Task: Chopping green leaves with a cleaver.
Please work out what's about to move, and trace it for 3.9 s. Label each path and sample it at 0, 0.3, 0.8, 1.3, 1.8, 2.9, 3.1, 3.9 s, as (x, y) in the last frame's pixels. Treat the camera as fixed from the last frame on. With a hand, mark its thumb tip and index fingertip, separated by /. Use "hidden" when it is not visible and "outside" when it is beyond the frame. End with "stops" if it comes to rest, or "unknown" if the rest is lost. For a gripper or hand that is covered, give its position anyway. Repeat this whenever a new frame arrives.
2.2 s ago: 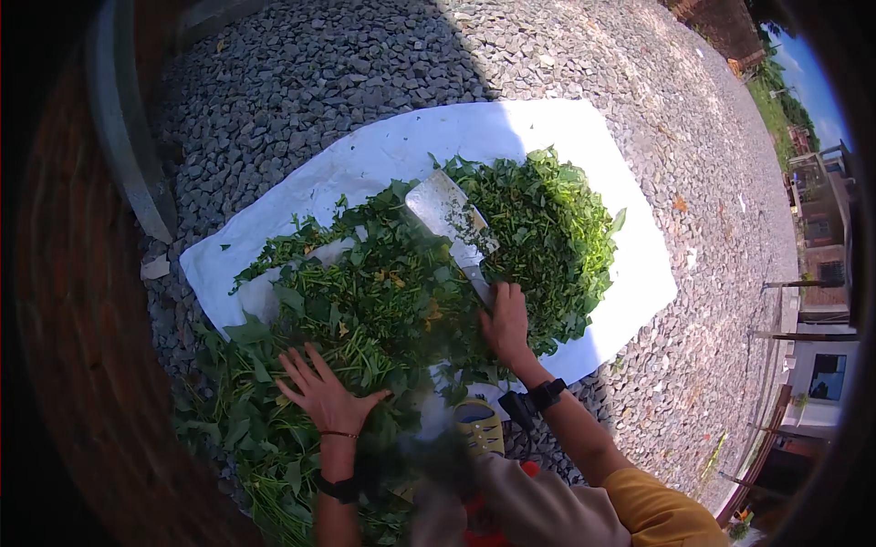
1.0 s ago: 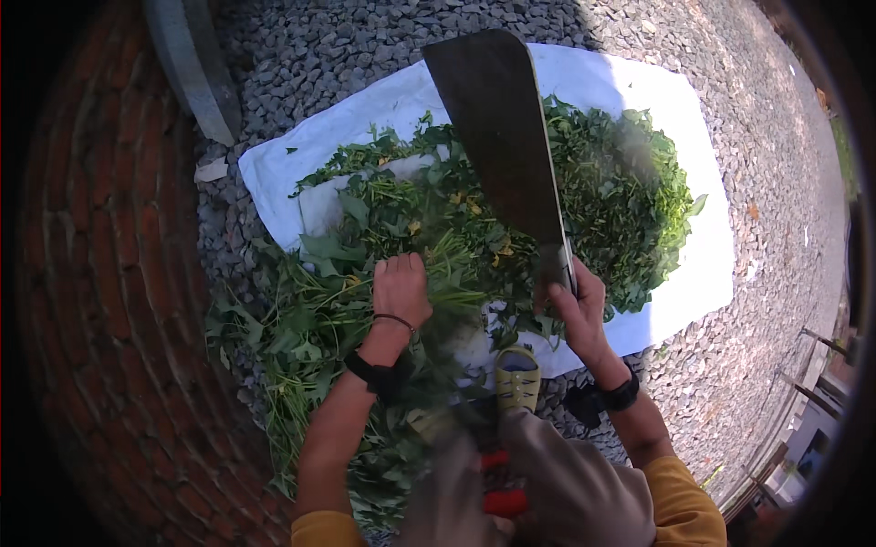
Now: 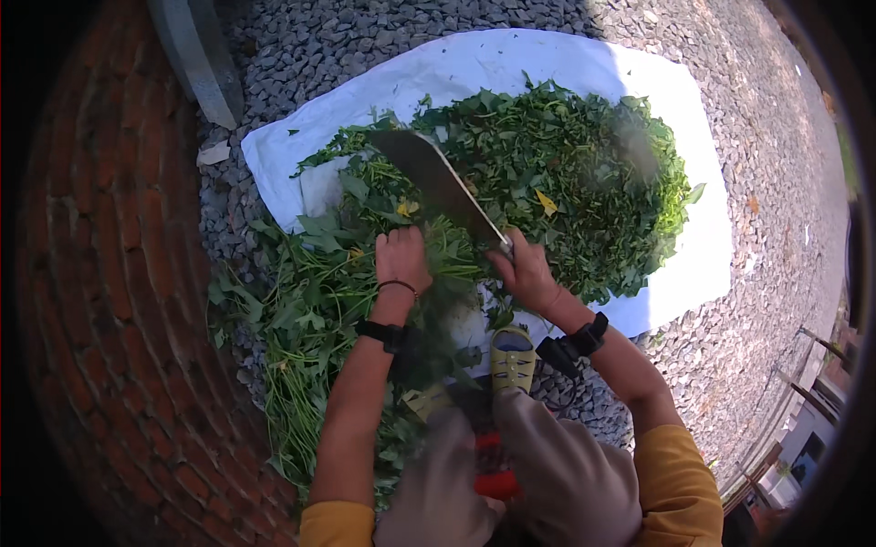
large steel cleaver: (441, 187) (429, 150) (459, 173) (430, 202) (418, 204) (452, 241) (506, 243) (518, 319)
bunch of leafy green stems: (408, 263) (412, 262) (404, 264) (401, 259) (400, 262) (392, 268) (376, 263) (322, 281)
left hand: (416, 268)/(412, 243) (416, 268)/(412, 242) (398, 265)/(392, 242) (399, 259)/(386, 245) (402, 259)/(387, 246) (398, 272)/(367, 233) (381, 263)/(355, 230) (325, 280)/(294, 240)
right hand: (490, 255)/(505, 243) (494, 249)/(509, 232) (506, 243)/(521, 236) (473, 248)/(488, 242) (462, 260)/(481, 253) (482, 305)/(494, 294) (530, 311)/(541, 305) (550, 375)/(561, 371)

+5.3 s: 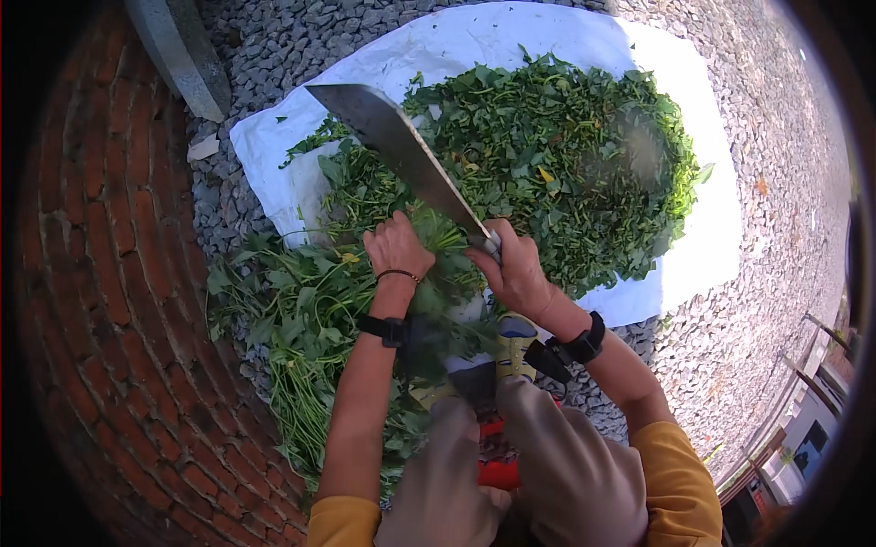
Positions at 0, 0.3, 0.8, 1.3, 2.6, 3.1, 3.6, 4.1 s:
large steel cleaver: (411, 161) (408, 162) (386, 139) (427, 211) (414, 200) (472, 186) (453, 159) (435, 201)
bunch of leafy green stems: (411, 252) (411, 243) (410, 248) (402, 264) (404, 263) (380, 236) (384, 239) (403, 235)
left hand: (413, 249)/(401, 228) (416, 248)/(403, 229) (418, 247)/(406, 227) (434, 272)/(393, 216) (408, 268)/(397, 240) (378, 243)/(355, 188) (388, 247)/(360, 220) (410, 244)/(381, 228)
right hand: (471, 255)/(488, 240) (480, 239)/(498, 225) (465, 238)/(488, 226) (471, 254)/(485, 240) (467, 242)/(485, 231) (504, 272)/(513, 271) (494, 250)/(505, 245) (467, 250)/(482, 244)

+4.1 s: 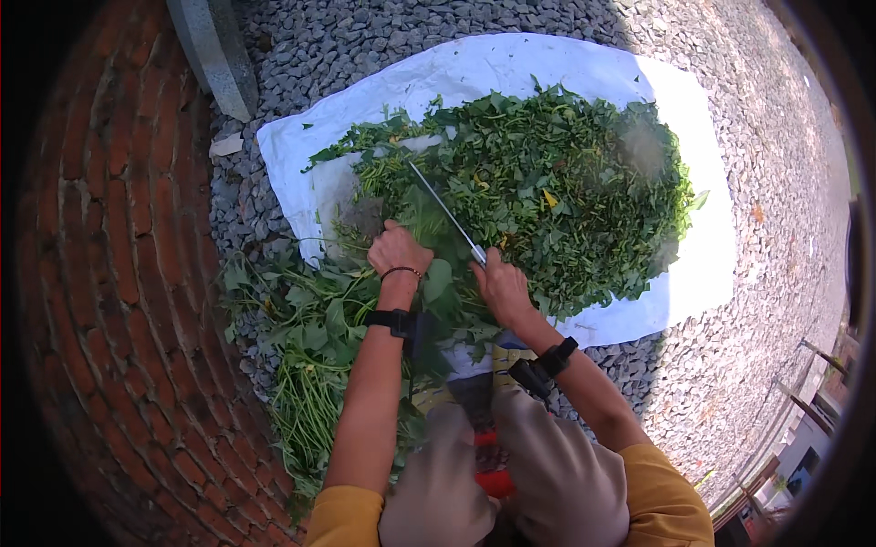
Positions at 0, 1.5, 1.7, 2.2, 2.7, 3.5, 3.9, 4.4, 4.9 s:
large steel cleaver: (446, 215) (440, 222) (439, 226) (583, 181) (583, 200) (448, 219) (437, 223) (436, 228) (416, 211)
bunch of leafy green stems: (413, 246) (411, 250) (409, 250) (409, 261) (400, 264) (421, 263) stops
left hand: (419, 255)/(393, 237) (421, 253)/(392, 233) (422, 254)/(391, 234) (428, 271)/(388, 230) (408, 275)/(375, 233) (418, 264)/(410, 239) stops
right hand: (473, 262)/(487, 258) (457, 269)/(474, 264) (463, 278)/(480, 276) (593, 238)/(606, 243) (583, 276)/(588, 278) (476, 264)/(497, 260) (469, 256)/(487, 249) (471, 257)/(489, 249) (460, 251)/(477, 241)

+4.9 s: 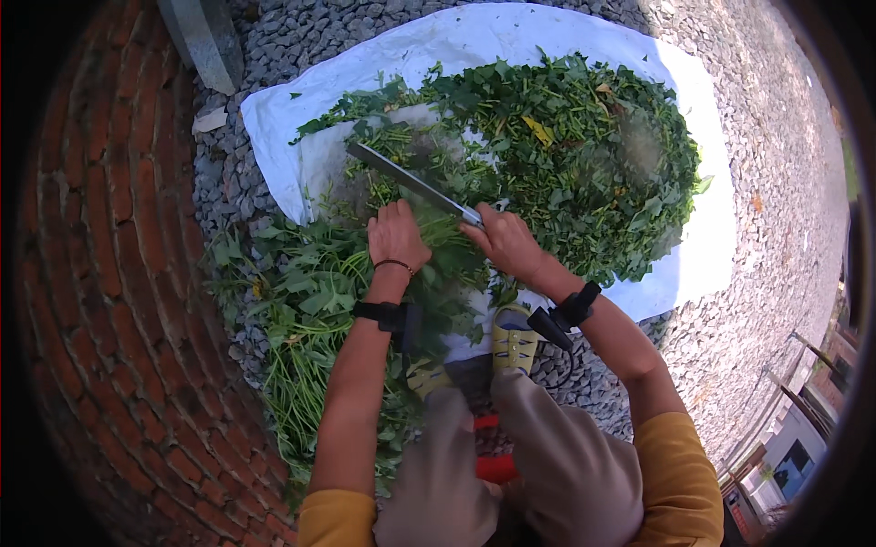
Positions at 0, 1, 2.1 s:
large steel cleaver: (413, 183) (422, 153) (443, 141)
bunch of leafy green stems: (411, 241) (400, 232) (393, 241)
left hand: (412, 239)/(404, 214) (411, 230)/(378, 215) (398, 245)/(365, 219)
right hand: (461, 227)/(479, 216) (458, 228)/(477, 227) (450, 245)/(466, 240)

